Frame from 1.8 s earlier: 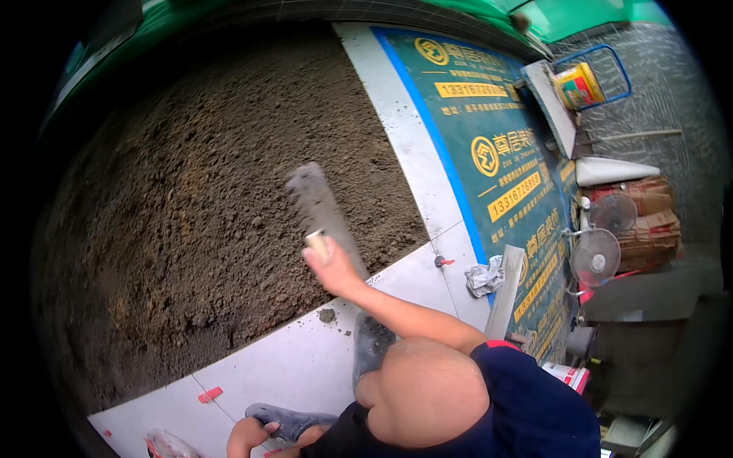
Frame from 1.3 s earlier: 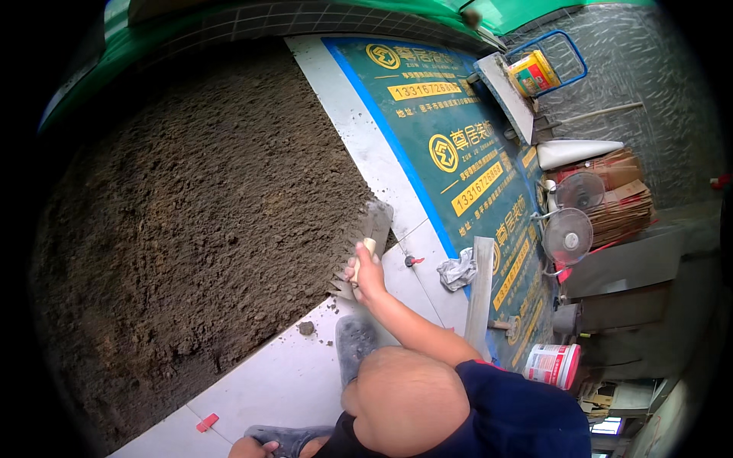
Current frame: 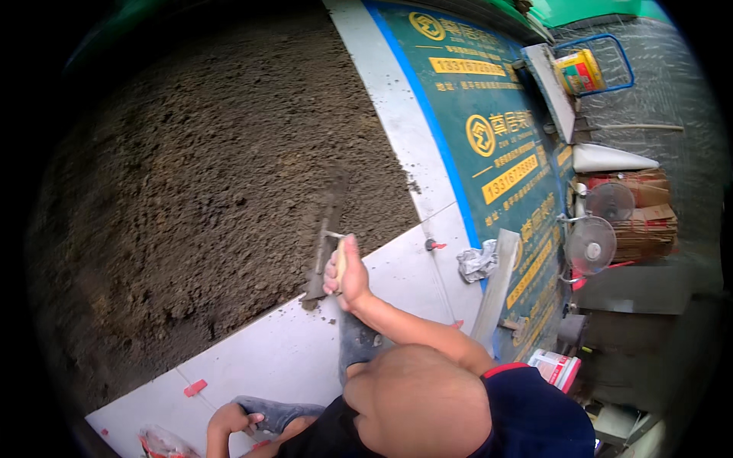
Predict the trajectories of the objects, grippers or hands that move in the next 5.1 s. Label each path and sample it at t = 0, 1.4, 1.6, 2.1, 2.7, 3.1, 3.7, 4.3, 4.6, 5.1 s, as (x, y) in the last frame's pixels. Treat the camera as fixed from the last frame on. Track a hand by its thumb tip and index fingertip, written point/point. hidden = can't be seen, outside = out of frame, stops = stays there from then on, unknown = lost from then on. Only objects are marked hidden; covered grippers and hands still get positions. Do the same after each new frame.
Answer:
notched steel trowel with pale handle: (325, 252) (423, 227) (418, 223) (325, 209) (417, 171) (275, 158) (270, 187) (382, 167) (411, 177) (248, 134)
right hand: (355, 237)/(334, 261) (445, 238)/(429, 250) (444, 224)/(425, 237) (359, 204)/(342, 219) (435, 160)/(424, 180) (281, 148)/(286, 169) (272, 227)/(281, 212) (385, 167)/(386, 179) (427, 170)/(415, 184) (263, 110)/(267, 138)

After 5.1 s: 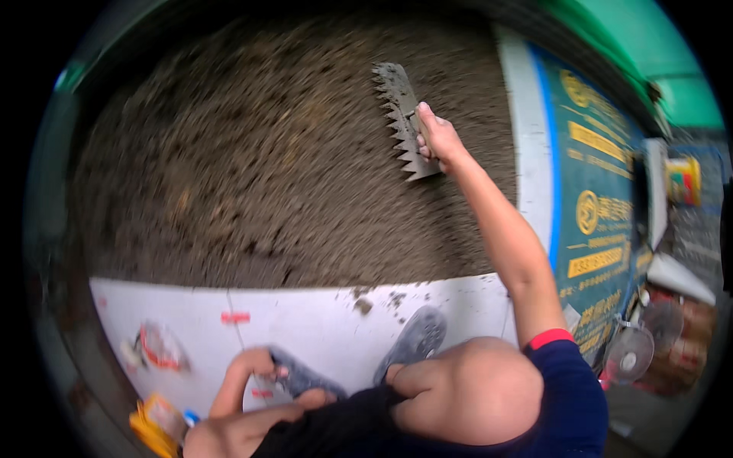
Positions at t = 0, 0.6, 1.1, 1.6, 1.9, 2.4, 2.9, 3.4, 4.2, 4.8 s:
notched steel trowel with pale handle: (407, 121) (408, 206) (338, 250) (313, 143) (347, 179) (347, 204) (329, 199) (338, 195) (355, 208) (381, 249)
left hand: (288, 371)/(275, 372) (301, 371)/(280, 372) (306, 379)/(287, 373) (313, 367)/(300, 362) (322, 357)/(314, 349) (334, 347)/(327, 339) (333, 335)/(326, 334) (333, 334)/(327, 333) (339, 329)/(332, 327) (340, 329)/(334, 327)
right hand: (431, 108)/(422, 132) (446, 242)/(448, 233) (340, 269)/(346, 276) (314, 180)/(325, 177) (358, 215)/(373, 197) (356, 238)/(366, 219) (339, 236)/(348, 216) (352, 234)/(363, 214) (348, 239)/(362, 226) (377, 274)/(389, 257)

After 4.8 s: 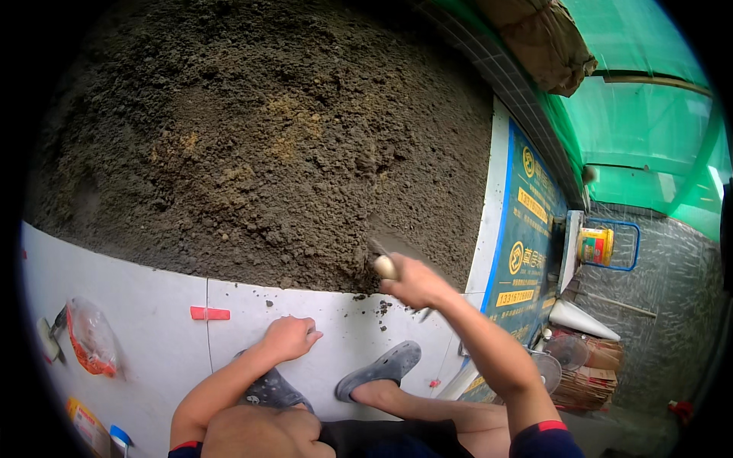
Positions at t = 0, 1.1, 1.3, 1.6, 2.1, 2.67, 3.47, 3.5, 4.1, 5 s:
notched steel trowel with pale handle: (391, 259) (445, 221) (423, 235) (319, 237) (318, 182) (387, 213) (284, 283) (265, 284) (266, 279) (180, 259)
left hand: (320, 336)/(308, 335) (321, 337)/(311, 335) (321, 346)/(311, 344) (318, 359)/(308, 356) (318, 339)/(308, 337) (289, 290)/(284, 278) (291, 329)/(289, 327) (292, 327)/(289, 326) (288, 318)/(285, 317) (137, 270)/(138, 272)
right hand: (388, 281)/(393, 267) (434, 266)/(441, 254) (421, 290)/(426, 279) (343, 284)/(345, 269) (326, 237)/(332, 225) (403, 266)/(410, 249) (294, 264)/(324, 261) (274, 263)/(304, 260) (267, 256)/(302, 259) (163, 233)/(210, 238)

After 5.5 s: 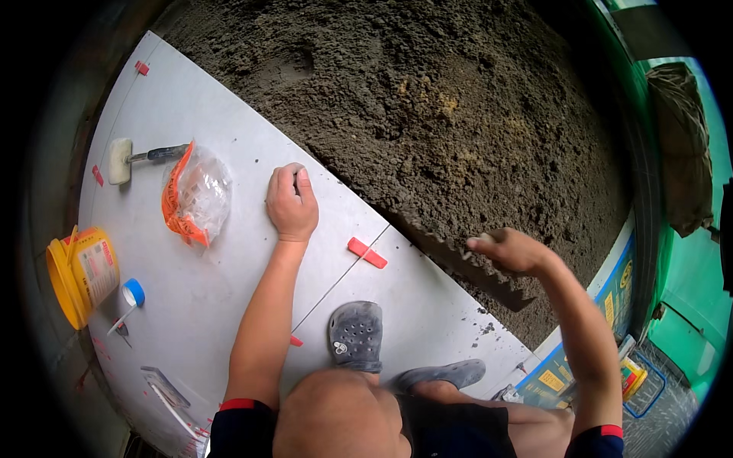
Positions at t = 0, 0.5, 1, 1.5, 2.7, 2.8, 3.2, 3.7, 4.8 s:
notched steel trowel with pale handle: (460, 261) (418, 215) (489, 296) (492, 337) (515, 344) (521, 336) (501, 292) (526, 335) (541, 235)
left hand: (303, 170)/(302, 169) (303, 169)/(298, 169) (298, 167)/(292, 166) (300, 168)/(286, 166) (280, 165)/(269, 160) (277, 164)/(267, 157) (272, 160)/(261, 153) (272, 152)/(261, 145) (290, 162)/(280, 160)
right hand: (466, 237)/(483, 246) (441, 203)/(454, 215) (507, 286)/(522, 299) (501, 359)/(509, 355) (527, 351)/(523, 360) (528, 345)/(524, 352) (476, 318)/(480, 313) (522, 334)/(516, 336) (554, 246)/(533, 248)

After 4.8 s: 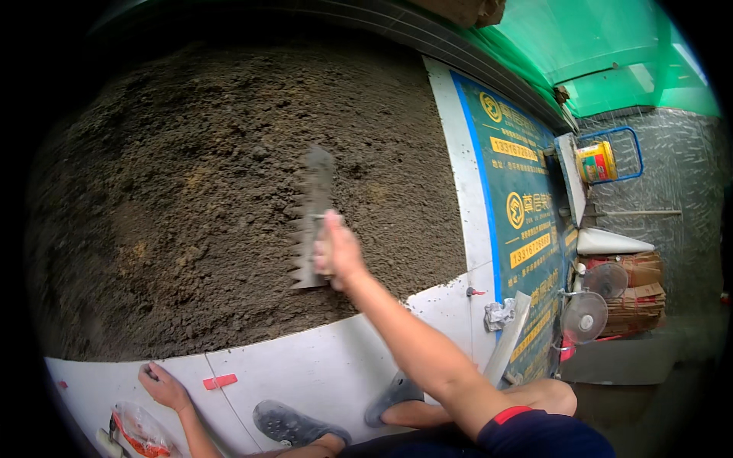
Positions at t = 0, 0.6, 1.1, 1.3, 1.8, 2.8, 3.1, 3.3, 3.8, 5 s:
notched steel trowel with pale handle: (315, 220) (252, 252) (430, 182) (371, 183) (267, 284) (187, 153) (181, 254) (180, 268) (148, 222) (167, 169)
left hand: (150, 364)/(148, 366) (152, 366)/(151, 368) (155, 360)/(154, 363) (153, 362)/(152, 366) (154, 359)/(153, 363) (155, 356)/(154, 361) (152, 355)/(151, 360) (153, 355)/(151, 358) (126, 353)/(117, 352) (113, 362)/(102, 371)
right hand: (336, 212)/(325, 235) (264, 297)/(273, 279) (406, 201)/(416, 198) (348, 212)/(360, 199) (290, 326)/(287, 309) (202, 202)/(208, 184) (196, 295)/(195, 279) (207, 303)/(202, 284) (157, 244)/(160, 229) (164, 195)/(172, 186)

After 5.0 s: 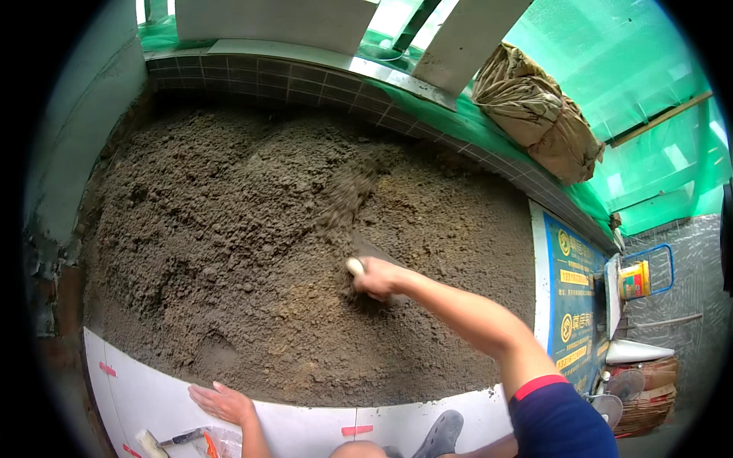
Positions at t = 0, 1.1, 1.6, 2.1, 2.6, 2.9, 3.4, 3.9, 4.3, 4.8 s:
notched steel trowel with pale handle: (369, 256) (359, 278) (402, 258) (416, 264) (430, 250) (425, 226) (433, 244) (360, 343) (376, 252) (274, 273)
right hand: (365, 279)/(366, 271) (365, 308)/(358, 292) (404, 287)/(403, 280) (429, 288)/(428, 281) (445, 276)/(441, 268) (424, 248)/(424, 249) (429, 268)/(433, 269) (367, 384)/(372, 368) (369, 289)/(379, 281) (282, 305)/(288, 291)

